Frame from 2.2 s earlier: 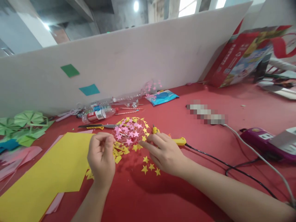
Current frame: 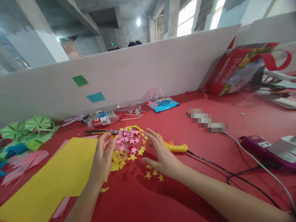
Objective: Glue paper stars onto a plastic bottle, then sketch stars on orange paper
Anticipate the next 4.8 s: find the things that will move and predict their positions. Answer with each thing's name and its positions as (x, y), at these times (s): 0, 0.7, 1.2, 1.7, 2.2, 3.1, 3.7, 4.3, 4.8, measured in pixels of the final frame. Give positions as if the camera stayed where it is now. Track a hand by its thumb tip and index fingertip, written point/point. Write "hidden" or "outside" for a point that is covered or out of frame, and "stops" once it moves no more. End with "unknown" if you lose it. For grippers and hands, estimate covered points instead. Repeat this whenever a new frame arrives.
yellow paper star: (148, 175) (148, 175) (148, 175) (148, 175) (148, 176) (144, 167) (146, 169) (146, 168) (144, 166)
left hand: (113, 139)/(112, 135) (117, 139)/(120, 140) (124, 145)/(122, 141) (120, 145)/(123, 143) (113, 151)/(115, 148) (145, 165)/(149, 176) (149, 168)/(149, 184) (148, 168)/(147, 179) (144, 168)/(144, 178)
right hand: (145, 157)/(143, 134) (145, 153)/(146, 133) (152, 138)/(155, 125) (154, 141)/(154, 128) (151, 179)/(155, 180) (148, 174)/(150, 180) (150, 171)/(150, 175) (154, 167)/(154, 172) (176, 151)/(172, 149)

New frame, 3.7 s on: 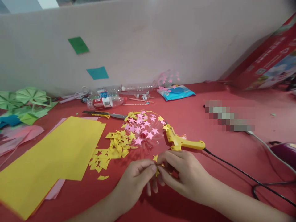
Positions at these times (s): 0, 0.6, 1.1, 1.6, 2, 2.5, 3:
yellow hot glue gun: (179, 141) (179, 141) (177, 139) (205, 140) (186, 176) stops
yellow paper star: (156, 165) (156, 163) (153, 161) (140, 150) (139, 149) stops
left hand: (161, 165)/(159, 183) (159, 164)/(155, 175) (153, 163)/(152, 174) (139, 154)/(142, 162) (139, 152)/(140, 161) stops
right hand: (161, 167)/(160, 172) (166, 163)/(167, 170) (189, 146)/(184, 144) (186, 144)/(194, 146) (172, 182)/(181, 181) (171, 177)/(184, 180) (171, 177)/(183, 180)

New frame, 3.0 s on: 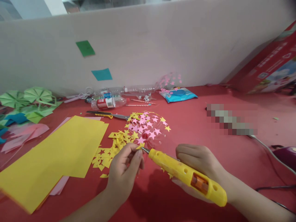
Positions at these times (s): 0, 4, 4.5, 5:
yellow hot glue gun: (186, 175) hidden hidden (143, 128)
translucent glue stick: hidden (215, 77) (198, 128) (267, 126)
right hand: (173, 175)/(185, 179) (228, 54)/(223, 64) (197, 124)/(198, 110) (264, 116)/(231, 124)

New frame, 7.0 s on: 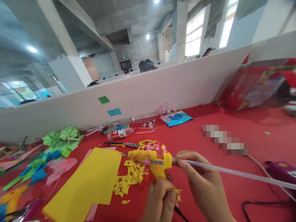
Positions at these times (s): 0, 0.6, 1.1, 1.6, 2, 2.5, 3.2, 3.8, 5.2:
yellow hot glue gun: (153, 162) (167, 157) (173, 155) (159, 158) (161, 161) (176, 162) (186, 162) (187, 176) (186, 187)
translucent glue stick: (231, 172) (215, 159) (215, 157) (212, 153) (187, 138) (188, 151) stops
yellow paper star: (177, 192) (193, 177) (198, 176) (179, 180) (182, 184) (195, 194) (170, 178) (161, 178) (152, 171)
left hand: (171, 192)/(178, 202) (185, 181)/(189, 180) (189, 181)/(195, 180) (175, 180)/(184, 188) (177, 185)/(184, 195) (191, 193)/(196, 205) (168, 181)/(169, 187) (159, 180)/(161, 187) (151, 175)/(153, 183)
right hand: (178, 161)/(177, 161) (182, 150)/(184, 155) (184, 151)/(187, 156) (178, 152)/(179, 155) (184, 154)/(194, 163) (184, 176)/(173, 167) (174, 175)/(176, 171) (174, 185)/(178, 185) (177, 194)/(178, 199)

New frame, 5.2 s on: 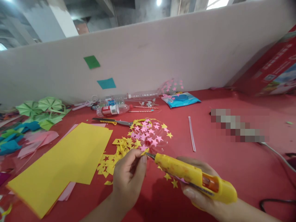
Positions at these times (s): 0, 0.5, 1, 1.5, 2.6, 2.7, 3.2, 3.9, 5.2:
yellow hot glue gun: (193, 177) (193, 177) (197, 182) (195, 181) (154, 200) (162, 194) stops
yellow paper star: (145, 152) (145, 152) (145, 151) (145, 152) (149, 156) (153, 167) (153, 177) (158, 161) (158, 156)
left hand: (143, 157)/(145, 167) (143, 156)/(144, 168) (142, 155)/(145, 164) (142, 156)/(145, 166) (146, 158)/(147, 168) (151, 169)/(149, 179) (151, 179)/(150, 187) (154, 168)/(155, 151) unknown
right hand: (179, 185)/(178, 190) (178, 185)/(175, 190) (179, 187)/(183, 199) (176, 186)/(187, 195) (166, 201)/(155, 191) (167, 179)/(159, 181) (161, 181)/(156, 183) (166, 162)/(164, 164) (165, 160)/(161, 160)

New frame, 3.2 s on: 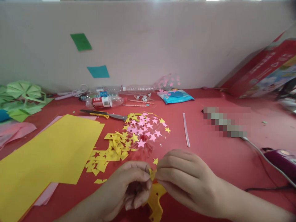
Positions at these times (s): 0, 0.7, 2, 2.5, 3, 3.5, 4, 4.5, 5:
yellow hot glue gun: (156, 199) (156, 199) (156, 199) (156, 199) (156, 199) (156, 199) (156, 199) (156, 199) (146, 194)
yellow paper star: (152, 174) (158, 156) (156, 152) (154, 150) stops
yellow paper star: (163, 172) (163, 172) (163, 172) (163, 172) (163, 172) (163, 172) (163, 172) (157, 175) (123, 152)
left hand: (148, 176)/(148, 185) (152, 164)/(153, 146) unknown
right hand: (161, 178)/(156, 181) (166, 158)/(163, 160) (164, 155)/(158, 155) (162, 157)/(157, 157) (167, 155)/(160, 151) (165, 160)/(172, 166) (159, 161)/(157, 160) (165, 177)/(167, 180) (163, 203)/(149, 185)

